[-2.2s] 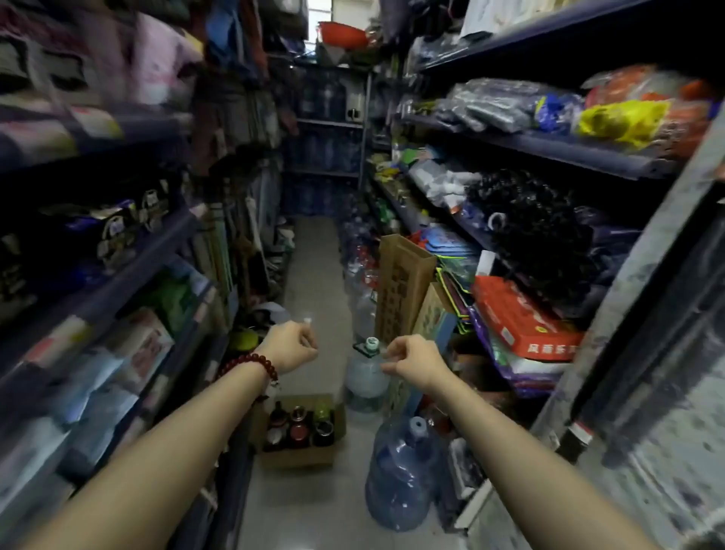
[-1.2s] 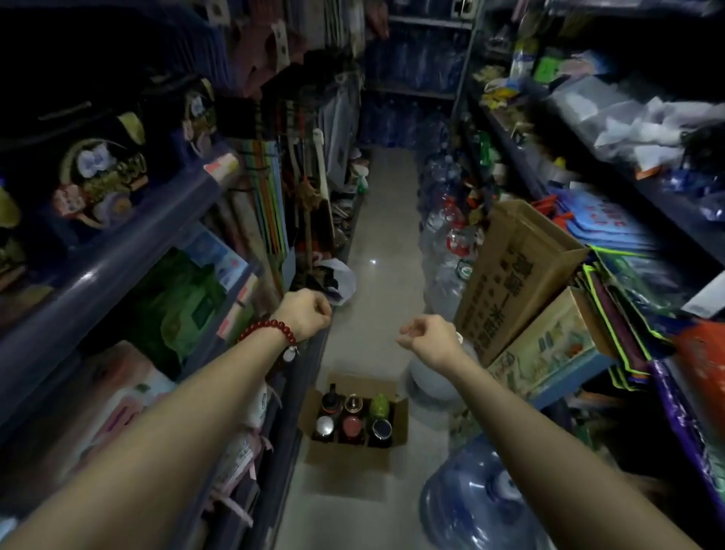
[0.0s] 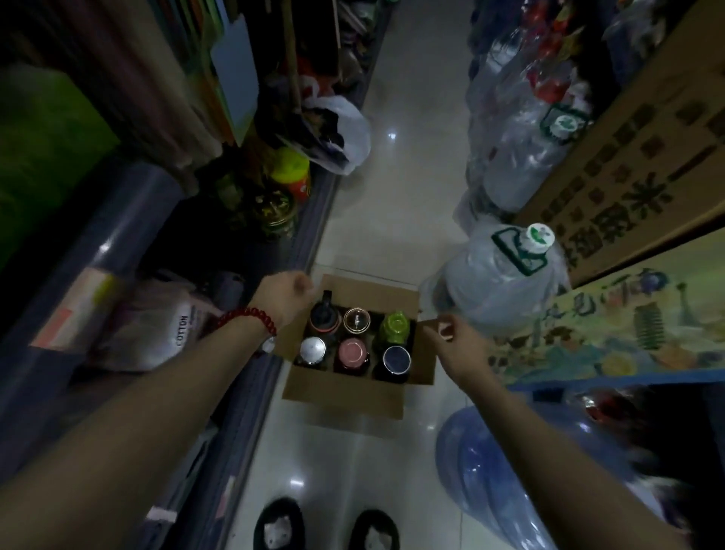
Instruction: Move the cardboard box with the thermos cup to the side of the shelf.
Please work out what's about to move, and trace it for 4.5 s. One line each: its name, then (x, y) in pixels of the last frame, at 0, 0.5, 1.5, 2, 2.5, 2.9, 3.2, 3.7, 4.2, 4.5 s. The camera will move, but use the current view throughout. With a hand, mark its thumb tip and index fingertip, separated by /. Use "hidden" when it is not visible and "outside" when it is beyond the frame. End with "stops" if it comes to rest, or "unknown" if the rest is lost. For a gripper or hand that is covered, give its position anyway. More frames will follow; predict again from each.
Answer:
open cardboard box: (355, 347) (354, 349) (355, 344) (413, 292) (597, 249) (696, 357) outside outside hidden hidden
clear leaf-print bottle with black and orange lid: (324, 319) (324, 319) (323, 309) (368, 216) (552, 77) outside outside hidden hidden hidden
dark navy thermos: (395, 361) (395, 361) (399, 354) (510, 313) outside outside outside hidden hidden hidden
lime green bottle: (394, 329) (394, 329) (402, 317) (511, 248) outside outside outside hidden hidden hidden
clear glass bottle with silver lid: (313, 350) (313, 350) (307, 344) (333, 273) (493, 177) (634, 247) outside hidden hidden hidden
gold thermos: (357, 321) (357, 321) (360, 312) (439, 228) (724, 106) outside outside hidden hidden hidden
red thermos with black label: (352, 354) (352, 354) (351, 347) (415, 291) (666, 241) outside outside hidden hidden hidden
left hand: (313, 295)/(309, 295) (310, 330)/(285, 307) (292, 310)/(288, 315) (312, 206)/(301, 213) (446, 45)/(402, 80) (603, 114)/(523, 145) outside/(707, 211) outside unknown
right hand: (424, 328)/(437, 328) (415, 348)/(447, 341) (434, 339)/(441, 343) (575, 285)/(587, 290) outside outside unknown

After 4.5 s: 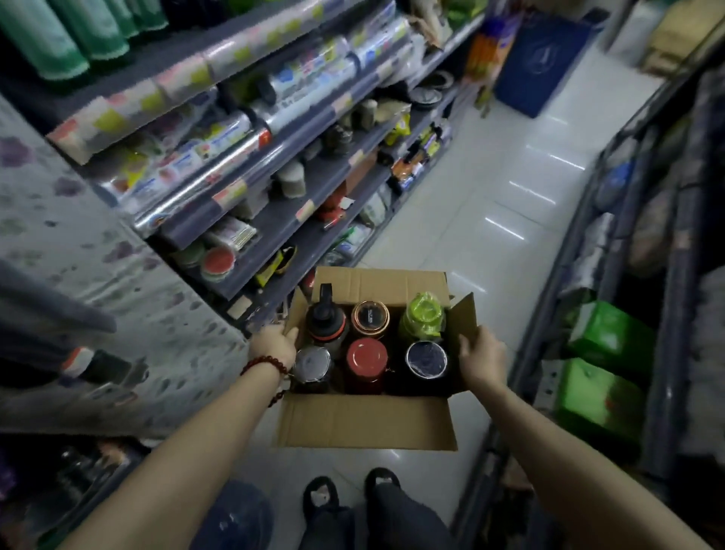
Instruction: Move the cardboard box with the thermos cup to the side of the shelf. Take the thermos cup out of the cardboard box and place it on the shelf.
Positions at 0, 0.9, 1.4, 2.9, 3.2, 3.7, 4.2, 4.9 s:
open cardboard box: (372, 357) (485, 215) (478, 149) (419, 276) (408, 329) (394, 399) (382, 416) (380, 412)
clear leaf-print bottle with black and orange lid: (326, 322) (461, 178) (453, 118) (417, 311) (422, 374) (410, 441) (397, 449) (394, 443)
dark navy thermos: (426, 362) (530, 225) (514, 150) (401, 243) (382, 295) (368, 374) (361, 396) (359, 391)
lime green bottle: (421, 316) (535, 191) (511, 122) (370, 256) (354, 321) (351, 400) (347, 419) (351, 411)
clear glass bottle with silver lid: (312, 366) (441, 212) (442, 152) (450, 309) (450, 356) (429, 416) (411, 428) (410, 422)
gold thermos: (370, 319) (495, 184) (482, 119) (393, 283) (388, 349) (380, 424) (372, 438) (373, 428)
red thermos with black label: (367, 361) (481, 216) (477, 148) (424, 273) (414, 326) (396, 398) (384, 416) (384, 406)
left hand: (293, 326)/(283, 333) (436, 179)/(425, 190) (431, 127)/(434, 137) (438, 334)/(441, 340) (450, 390)/(451, 392) (436, 448)/(437, 442) (420, 454)/(419, 452) (414, 449)/(416, 473)
right hand: (464, 337)/(469, 340) (569, 205)/(569, 213) (538, 131)/(539, 135) (377, 223)/(367, 223) (350, 284)/(330, 282) (339, 373)/(335, 369) (337, 395)/(335, 389) (337, 389)/(318, 387)

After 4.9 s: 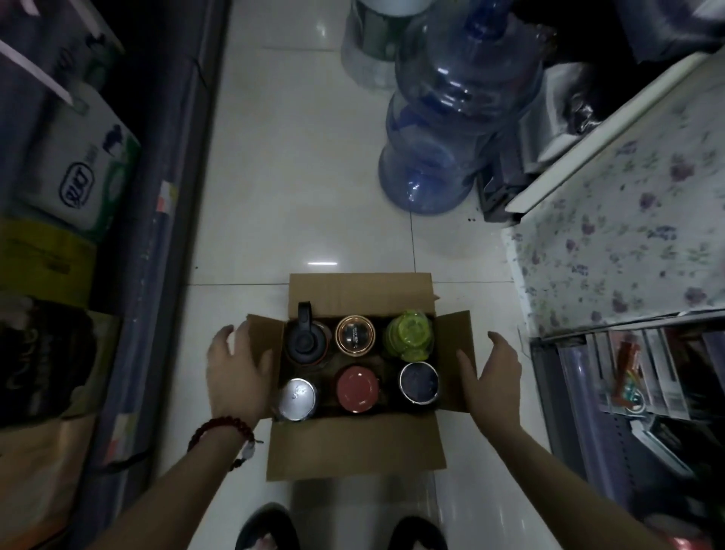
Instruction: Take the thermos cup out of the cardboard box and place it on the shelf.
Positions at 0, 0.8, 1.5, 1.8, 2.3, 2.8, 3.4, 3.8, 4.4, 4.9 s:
clear leaf-print bottle with black and orange lid: (306, 342) (309, 346) (317, 328) hidden hidden hidden hidden hidden hidden hidden
dark navy thermos: (418, 383) (416, 381) (455, 381) outside hidden hidden hidden hidden hidden hidden
left hand: (266, 356)/(245, 324) (332, 350)/(302, 303) (347, 317)/(327, 263) outside unknown
right hand: (460, 355)/(490, 334) (383, 386)/(432, 351) (424, 381)/(473, 342) outside unknown

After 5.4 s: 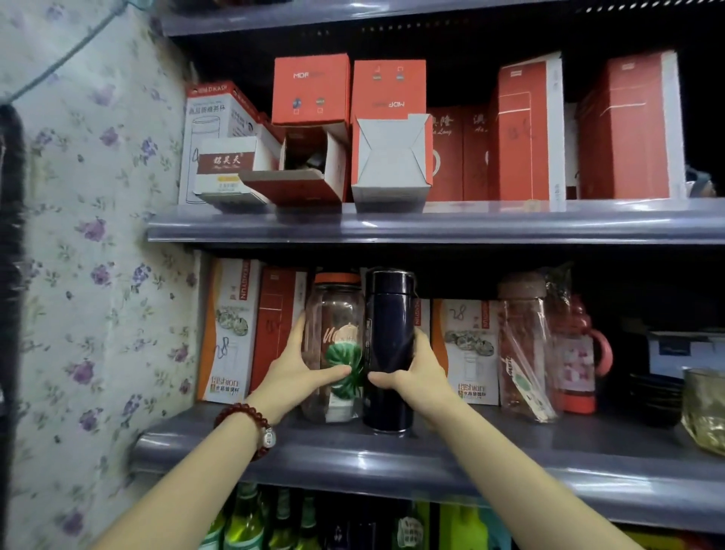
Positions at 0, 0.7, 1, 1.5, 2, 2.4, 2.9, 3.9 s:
left hand: (354, 369)/(306, 307) (337, 375)/(301, 334) (278, 416)/(276, 404) outside unknown
right hand: (367, 380)/(394, 328) (378, 373)/(410, 326) (337, 423)/(341, 386) outside unknown

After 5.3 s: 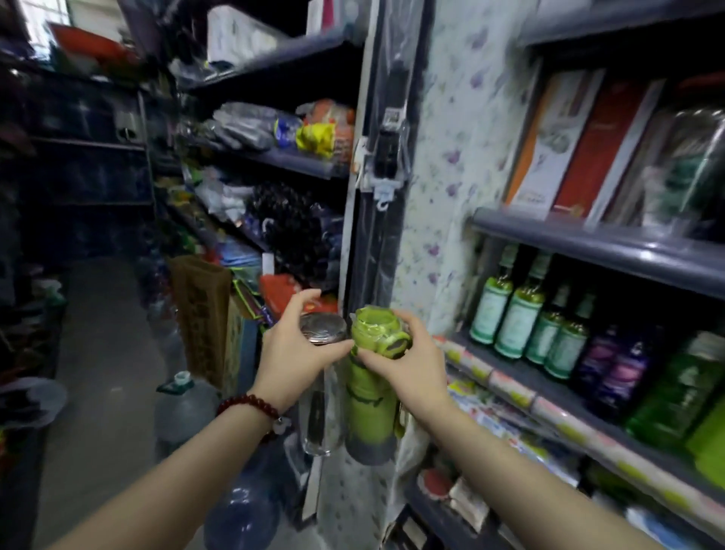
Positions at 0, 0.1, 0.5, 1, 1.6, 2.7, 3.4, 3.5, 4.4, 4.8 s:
lime green bottle: (375, 383) (398, 363) (522, 237) (673, 88) (631, 128) (586, 152) (586, 147) (586, 143) (592, 137) (592, 137)
clear glass bottle with silver lid: (322, 383) (347, 355) (468, 216) (587, 79) (564, 130) (531, 147) (532, 145) stops
left hand: (355, 345)/(326, 295) (377, 316)/(345, 263) (512, 168)/(477, 92) (668, 56)/outside (626, 77)/(594, 39) (560, 115)/(533, 70) (530, 165)/(520, 118) (530, 168)/(525, 137) (352, 376)/(352, 376) (233, 526)/(235, 530)
right hand: (357, 355)/(384, 317) (381, 330)/(408, 292) (516, 175)/(552, 137) (684, 45)/outside (634, 67)/(703, 24) (575, 90)/(652, 61) (576, 160)/(627, 122) (576, 173)/(602, 152) (383, 380)/(381, 375) (296, 529)/(299, 516)

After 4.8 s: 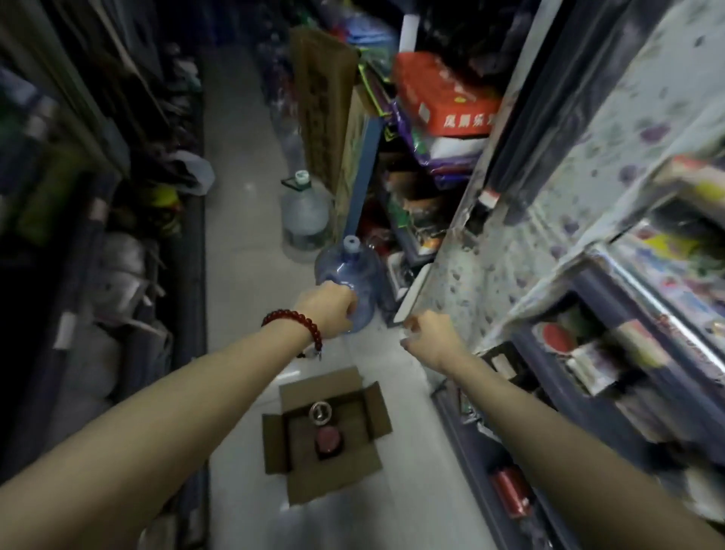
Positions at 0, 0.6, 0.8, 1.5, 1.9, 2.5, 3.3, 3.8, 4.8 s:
gold thermos: (321, 413) (321, 413) (320, 416) (319, 417) (317, 418) (315, 412) (409, 190) outside hidden
red thermos with black label: (327, 440) (327, 440) (326, 438) (325, 441) (338, 433) (348, 408) (473, 190) outside hidden
left hand: (345, 315)/(345, 318) (318, 406)/(314, 402) (320, 416)/(314, 401) (333, 420)/(321, 398) (328, 422)/(317, 400) (321, 409)/(306, 392) (419, 135)/(381, 112) outside unknown
right hand: (402, 336)/(406, 327) (342, 423)/(351, 416) (332, 438)/(342, 423) (312, 455)/(331, 426) (327, 443)/(343, 421) (338, 415)/(356, 391) (440, 136)/(456, 119) outside unknown

